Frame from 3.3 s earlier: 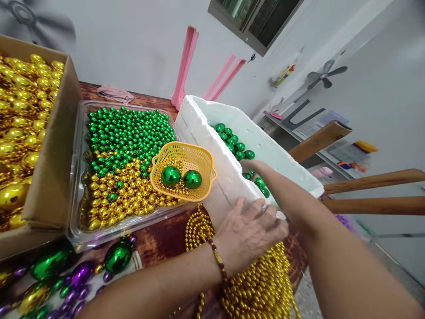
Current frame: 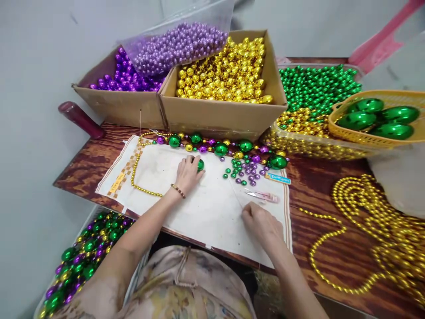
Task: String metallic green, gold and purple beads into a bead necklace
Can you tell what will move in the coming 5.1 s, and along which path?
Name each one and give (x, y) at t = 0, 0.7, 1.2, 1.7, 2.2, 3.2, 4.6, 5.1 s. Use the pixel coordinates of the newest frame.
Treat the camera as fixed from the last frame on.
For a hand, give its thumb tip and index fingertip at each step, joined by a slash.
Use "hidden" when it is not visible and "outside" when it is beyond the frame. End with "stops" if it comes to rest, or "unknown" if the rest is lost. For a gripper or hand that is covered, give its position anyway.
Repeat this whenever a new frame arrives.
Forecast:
long beading needle with thread: (238, 200) (268, 213) (255, 205) (255, 203) (234, 203) (218, 202) hidden hidden
small green bead: hidden hidden hidden hidden (220, 171) (205, 173) hidden hidden
left hand: (203, 171)/(200, 157) (224, 182)/(227, 177) (227, 179)/(228, 175) (230, 180)/(232, 176) (222, 169)/(223, 169) (206, 164)/(209, 172) (132, 82)/(135, 83) (146, 87)/(141, 84)
right hand: (249, 211)/(246, 215) (268, 230)/(264, 228) (255, 222)/(251, 222) (256, 222)/(251, 223) (243, 225)/(239, 225) (232, 225)/(225, 225) unknown

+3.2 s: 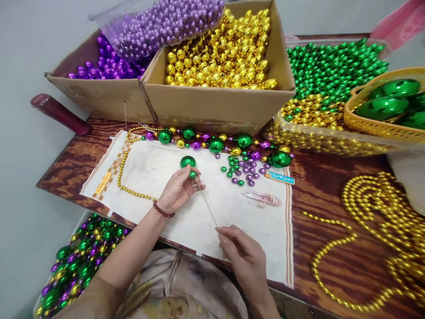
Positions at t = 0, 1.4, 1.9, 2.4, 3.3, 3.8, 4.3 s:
long beading needle with thread: (208, 206) hidden hidden (203, 189) (212, 198) (213, 200) (216, 211)
small green bead: (193, 175) hidden hidden (208, 207) (217, 220) (216, 216) (216, 221)
purple bead: hidden hidden hidden (164, 128) (202, 164) (211, 179) (218, 195)
left hand: (194, 164)/(197, 173) (110, 68)/(115, 71) (130, 75)/(124, 71) (160, 118)/(171, 118) (204, 162)/(203, 155) (217, 184)/(214, 169) (230, 210)/(225, 183)

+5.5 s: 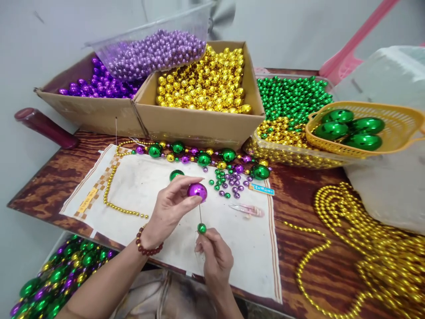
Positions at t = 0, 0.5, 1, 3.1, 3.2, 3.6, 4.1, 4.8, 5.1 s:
long beading needle with thread: (201, 213) (201, 214) (198, 217) hidden hidden (219, 198) (235, 183) (212, 210) (199, 214)
small green bead: (202, 229) (203, 228) (199, 227) hidden hidden (217, 215) (226, 208) (212, 234) (203, 237)
purple bead: (197, 192) (198, 194) (196, 199) (188, 170) stops
purple bead: hidden hidden hidden hidden (128, 75) (188, 177) (216, 217) (203, 196) (197, 185)
left hand: (198, 197)/(202, 180) (203, 201)/(202, 185) (205, 206)/(201, 185) (140, 75)/(139, 75) (133, 72)/(132, 71) (193, 186)/(193, 171) (222, 228)/(219, 205) (202, 201)/(204, 186) (196, 187)/(196, 174)

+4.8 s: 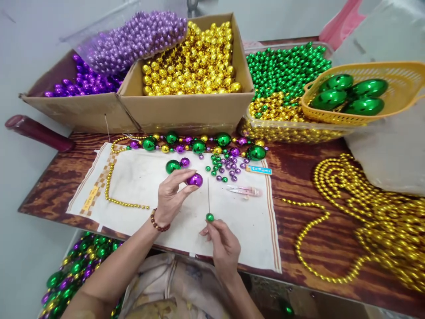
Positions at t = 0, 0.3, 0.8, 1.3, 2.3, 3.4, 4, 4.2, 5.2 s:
long beading needle with thread: (209, 195) (197, 199) (197, 198) (204, 181) (231, 186) (241, 195) (216, 192) (210, 193) (219, 190)
small green bead: (210, 217) (200, 220) (199, 218) (201, 208) (234, 215) (253, 224) (229, 227) (224, 230) (215, 228)
purple bead: (195, 181) (187, 170) (187, 174) (198, 190) (235, 202) (254, 212) (226, 211) (218, 214) (219, 213)
small gold bead: hidden hidden hidden hidden hidden hidden (205, 168) (200, 172) (220, 198)
left hand: (196, 186)/(195, 172) (187, 172)/(186, 161) (188, 174)/(187, 163) (202, 198)/(203, 180) (209, 170)/(215, 167) (281, 104)/(284, 104) (205, 163)/(208, 165) (200, 164)/(205, 168) (226, 186)/(229, 192)
right hand: (210, 225)/(205, 225) (204, 227)/(199, 231) (203, 225)/(198, 227) (203, 214)/(198, 217) (231, 219)/(228, 222) (244, 226)/(237, 234) (228, 231)/(225, 237) (226, 234)/(223, 242) (224, 222)/(219, 224)

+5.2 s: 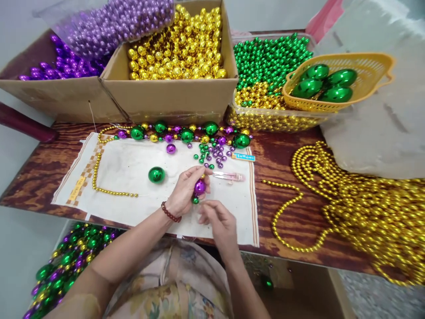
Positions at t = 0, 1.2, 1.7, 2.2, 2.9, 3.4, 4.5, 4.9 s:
large green bead: (156, 175) (156, 175) (156, 175) (153, 170) (205, 180) (196, 166) (199, 162) (206, 173)
long beading needle with thread: (204, 172) (329, 206) hidden hidden (225, 170) (214, 184) (202, 186) (204, 195)
small green bead: (195, 200) hidden hidden (113, 179) stops
purple bead: (199, 187) hidden hidden hidden (118, 184) stops
small gold bead: (203, 177) hidden (132, 184) (130, 186) (128, 188) stops
short gold bead strand: (94, 181) (107, 162) (110, 163) (112, 158) stops
left hand: (210, 167)/(213, 174) (140, 180)/(140, 180) (135, 187)/(137, 185) (150, 180)/(153, 163) (207, 191)/(209, 163) (199, 172)/(198, 153) (196, 162)/(196, 146) (203, 180)/(202, 155)
right hand: (208, 201)/(204, 205) (300, 211)/(302, 218) unknown

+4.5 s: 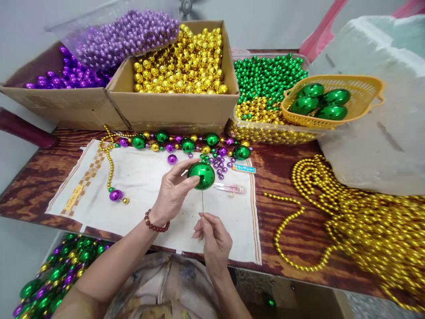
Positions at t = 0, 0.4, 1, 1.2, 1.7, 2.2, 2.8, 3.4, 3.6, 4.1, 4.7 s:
large green bead: (201, 175) (208, 188) (206, 191) (205, 188) (206, 189) (200, 185) (191, 180) (205, 184) (205, 185) (176, 160) (195, 163)
long beading needle with thread: (203, 199) (205, 210) (205, 213) (204, 211) hidden hidden (193, 208) (203, 207) (204, 206) (207, 203) (219, 201)
left hand: (198, 177)/(199, 160) (206, 198)/(205, 171) (199, 199)/(200, 171) (200, 197)/(199, 170) (209, 202)/(205, 172) (210, 199)/(203, 168) (204, 189)/(192, 164) (212, 197)/(208, 168) (214, 199)/(206, 170) (187, 165)/(178, 151) (250, 150)/(256, 136)
right hand: (204, 218)/(197, 216) (205, 219)/(197, 217) (206, 225)/(198, 223) (205, 220)/(198, 219) (199, 213)/(194, 214) (200, 216)/(193, 216) (198, 211)/(191, 213) (203, 213)/(197, 214) (202, 214)/(196, 216) (211, 213)/(205, 215) (225, 215)/(214, 215)

